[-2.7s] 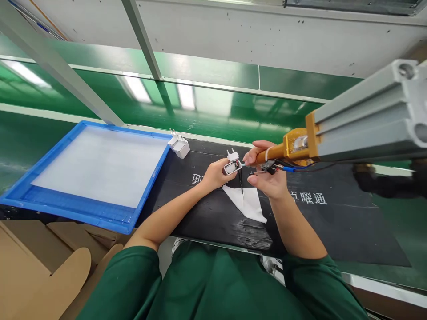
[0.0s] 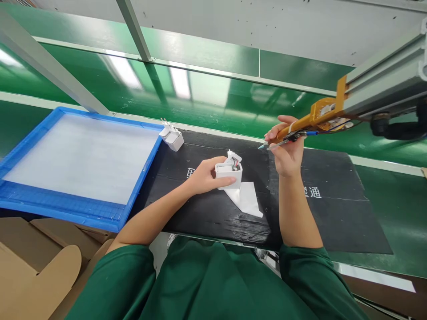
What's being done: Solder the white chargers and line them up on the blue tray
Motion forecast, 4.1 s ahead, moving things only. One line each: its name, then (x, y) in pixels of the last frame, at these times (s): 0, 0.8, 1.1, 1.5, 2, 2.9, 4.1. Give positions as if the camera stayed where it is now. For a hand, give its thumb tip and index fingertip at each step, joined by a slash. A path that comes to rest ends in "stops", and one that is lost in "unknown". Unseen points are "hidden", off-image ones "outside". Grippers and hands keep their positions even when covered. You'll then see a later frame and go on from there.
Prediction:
white charger: (229, 173) (231, 179) (231, 180) (231, 182) (230, 184) (229, 173) (232, 180)
left hand: (236, 180)/(235, 171) (239, 187)/(237, 178) (235, 193)/(232, 154) (236, 190)/(232, 150) (236, 186)/(227, 150) (232, 175)/(236, 152) (236, 183)/(237, 174)

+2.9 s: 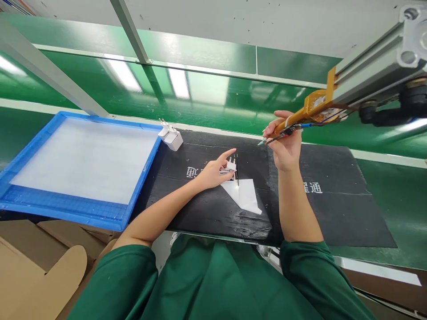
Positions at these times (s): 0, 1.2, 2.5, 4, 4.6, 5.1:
white charger: (228, 171) (230, 177) (209, 153) (204, 140) (196, 142) (141, 174)
pair of white chargers: (171, 137) (171, 137) (171, 137) (182, 138) (173, 136) (113, 171)
white wiping cloth: (244, 195) (244, 195) (216, 181) (216, 184) stops
left hand: (231, 173)/(234, 150) (235, 180)/(236, 171) (216, 154)/(210, 151) (163, 122)/(192, 123) (194, 143)/(169, 115) (139, 179)/(111, 152)
right hand: (269, 143)/(274, 116) (268, 143)/(273, 116) (266, 139)/(276, 117) (266, 139)/(277, 117) (277, 143)/(280, 132) (202, 190)/(195, 181)

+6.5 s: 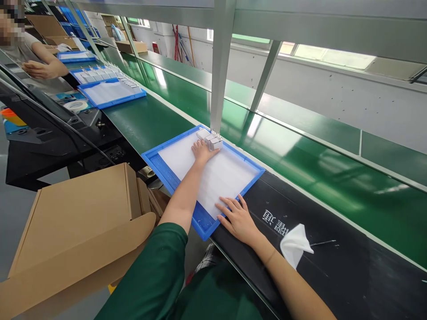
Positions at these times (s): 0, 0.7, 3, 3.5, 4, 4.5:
pair of white chargers: (206, 137) (208, 137) (205, 126) stops
white wiping cloth: (295, 244) (295, 244) (295, 244) (297, 241) (295, 237) (284, 245)
left hand: (220, 150)/(204, 140) (207, 140)/(204, 132) (227, 186)/(230, 181) (295, 242)/(307, 235) (298, 228)/(300, 228) (298, 234)/(308, 236)
right hand: (219, 216)/(215, 206) (219, 215)/(214, 206) (233, 210)/(228, 200) (318, 251)/(313, 239) (324, 252)/(322, 250) (323, 256)/(322, 251)

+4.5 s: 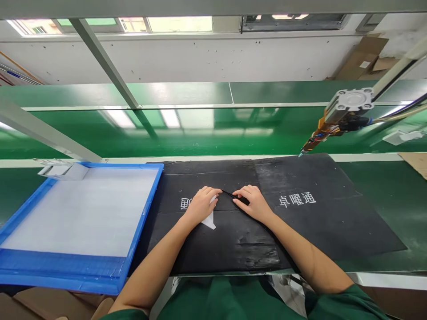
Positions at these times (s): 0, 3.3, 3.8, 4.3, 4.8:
right hand: (234, 199)/(233, 197) (250, 174)/(240, 173) (253, 175)/(245, 175) (244, 183)/(234, 182) (239, 187)/(230, 189)

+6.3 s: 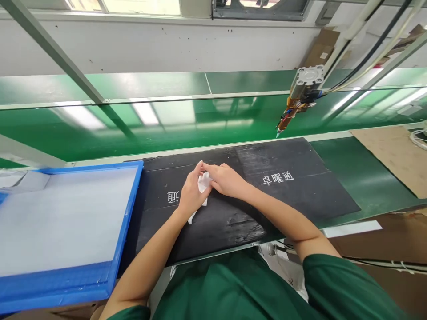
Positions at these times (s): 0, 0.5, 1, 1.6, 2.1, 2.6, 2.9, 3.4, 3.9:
orange and silver hanging soldering tool: (300, 96) (300, 96) (300, 96) (300, 96) (300, 96) (263, 108) (237, 128) (240, 133) (234, 141)
white charger: (204, 181) (204, 177) (208, 180) (210, 179) (204, 184) (192, 181) (185, 181) (188, 180) (191, 182)
left hand: (210, 184)/(201, 162) (209, 182)/(207, 175) (209, 185)/(212, 175) (210, 186)/(217, 174) (218, 188)/(213, 175) (210, 181)/(206, 169) (209, 179)/(204, 168) (211, 179)/(204, 168) (213, 181)/(206, 171)
right hand: (211, 180)/(198, 166) (226, 176)/(220, 168) (221, 180)/(216, 175) (219, 183)/(218, 171) (286, 132)/(293, 118) (234, 154)/(239, 128) (206, 173)/(210, 145) (210, 172)/(212, 149) (209, 186)/(209, 154)

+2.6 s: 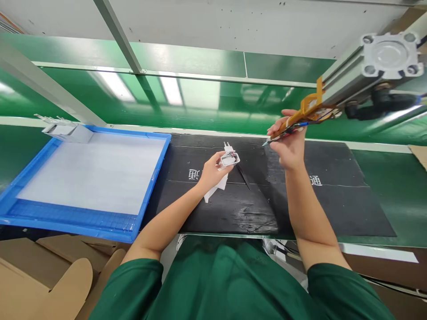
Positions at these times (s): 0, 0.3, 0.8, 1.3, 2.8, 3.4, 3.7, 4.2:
orange and silver hanging soldering tool: (337, 89) (317, 101) (319, 108) (319, 113) (321, 91) (322, 91) (325, 92) (344, 107)
white charger: (229, 158) (227, 157) (228, 157) (229, 160) (231, 163) (232, 166) stops
left hand: (232, 167)/(229, 155) (231, 164)/(228, 153) (234, 165)/(229, 152) (235, 168)/(230, 156) (231, 165)/(224, 161) (236, 167)/(226, 164) stops
right hand: (271, 142)/(283, 114) (242, 154)/(252, 125) (247, 154)/(253, 130) (244, 167)/(250, 135) (264, 142)/(270, 115) (274, 139)/(280, 110) (277, 139)/(284, 111) (290, 148)/(300, 124)

